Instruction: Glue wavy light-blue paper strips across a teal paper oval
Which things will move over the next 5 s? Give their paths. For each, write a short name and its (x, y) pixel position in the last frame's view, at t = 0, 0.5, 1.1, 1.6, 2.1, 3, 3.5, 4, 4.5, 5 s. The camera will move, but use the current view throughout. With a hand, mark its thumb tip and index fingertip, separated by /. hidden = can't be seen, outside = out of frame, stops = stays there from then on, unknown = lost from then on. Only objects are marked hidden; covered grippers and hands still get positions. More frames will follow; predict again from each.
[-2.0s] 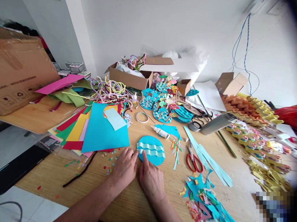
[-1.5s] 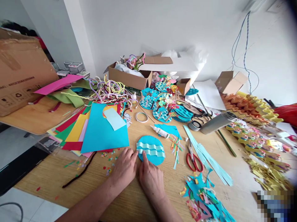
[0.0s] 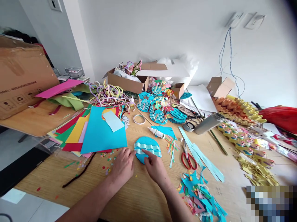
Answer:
teal paper oval with wavy light-blue strips: (148, 150) (148, 150) (151, 155) (152, 147) (148, 156) (144, 150) stops
left hand: (130, 160)/(137, 151) (133, 163)/(135, 152) (138, 147)/(134, 137) (140, 141)/(141, 141) (144, 141)/(144, 142) (145, 167)/(147, 162) (152, 168)/(149, 150) (150, 167)/(149, 150) unknown
right hand: (147, 157)/(143, 150) (160, 139)/(156, 143) (168, 159)/(163, 167) (164, 160)/(159, 164) (162, 161)/(158, 165) (158, 158)/(155, 156) (151, 159)/(152, 152) stops

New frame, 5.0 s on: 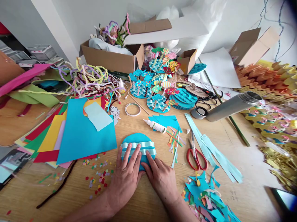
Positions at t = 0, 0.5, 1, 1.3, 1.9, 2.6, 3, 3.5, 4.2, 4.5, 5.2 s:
right hand: (144, 164)/(146, 154) (144, 163)/(146, 153) (144, 163)/(146, 153) (144, 164)/(146, 153) (145, 164)/(146, 153) (145, 163)/(146, 153) (144, 163)/(146, 153) (145, 165)/(148, 151) (130, 164)/(130, 154) stops

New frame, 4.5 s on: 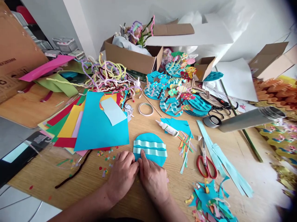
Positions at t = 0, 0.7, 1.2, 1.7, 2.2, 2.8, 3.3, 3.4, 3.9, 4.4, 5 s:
left hand: (138, 161)/(137, 169) (138, 162)/(137, 169) (139, 161)/(137, 169) (138, 161)/(137, 168) (138, 162)/(138, 168) (142, 170)/(148, 167) (145, 168)/(147, 168) stops
right hand: (141, 161)/(141, 152) (141, 161)/(142, 151) (142, 161)/(142, 151) (141, 162)/(141, 151) (142, 162)/(142, 151) (147, 163)/(150, 151) stops

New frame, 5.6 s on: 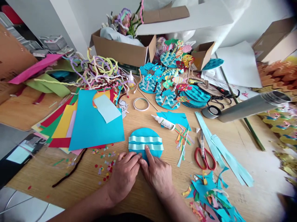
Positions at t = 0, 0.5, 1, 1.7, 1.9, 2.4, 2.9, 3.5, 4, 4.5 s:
left hand: (141, 163)/(143, 164) (136, 160)/(131, 144) (136, 160)/(133, 147) (137, 160)/(134, 148) (137, 160)/(132, 147) (140, 160)/(142, 149) (139, 159)/(142, 150) (141, 162)/(141, 150) (129, 157)/(128, 147) (131, 155)/(127, 144)
right hand: (142, 159)/(146, 147) (142, 160)/(147, 148) (142, 160)/(147, 148) (142, 160)/(147, 147) (143, 160)/(149, 146) (142, 157)/(147, 146) (142, 158)/(147, 147) (163, 159)/(159, 146) (168, 144)/(166, 133) (179, 147)/(168, 138)

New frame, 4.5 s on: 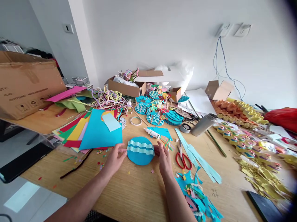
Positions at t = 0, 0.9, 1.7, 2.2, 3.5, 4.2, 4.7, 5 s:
teal paper oval with wavy light-blue strips: (141, 150) (143, 142) (140, 142) (140, 141) (142, 138) (139, 134) stops
red-handled scissors: (182, 155) (182, 155) (182, 155) (182, 155) (182, 155) (182, 155) (182, 155) (172, 147)
left hand: (128, 151)/(125, 145) (135, 141)/(136, 139) (131, 138)/(133, 136) (137, 142)/(136, 135) (138, 146)/(138, 137) (136, 143)/(134, 134) (136, 143)/(135, 133) (134, 141)/(133, 131)
right hand: (160, 143)/(155, 142) (161, 146)/(161, 139) (153, 149)/(151, 147) (151, 150)/(150, 149) (152, 148)/(150, 148) (188, 156)/(188, 157) (188, 160)/(185, 160) (171, 148)/(168, 150)

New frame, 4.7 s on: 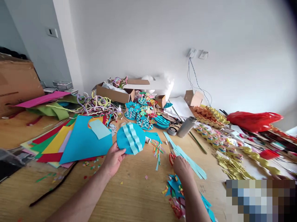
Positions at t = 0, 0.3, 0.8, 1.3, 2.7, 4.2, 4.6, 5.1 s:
teal paper oval with wavy light-blue strips: (131, 139) (130, 137) (127, 133) (128, 135) (131, 138) (132, 139) stops
red-handled scissors: (172, 157) (163, 149) (140, 160) (142, 161) stops
left hand: (129, 148)/(127, 138) (127, 146)/(125, 136) (125, 143)/(122, 133) (125, 144)/(122, 134) (127, 145)/(123, 135) (129, 146)/(125, 136) stops
right hand: (178, 161)/(175, 161) (163, 150)/(160, 152) (138, 163)/(135, 165) (136, 163)/(138, 171) stops

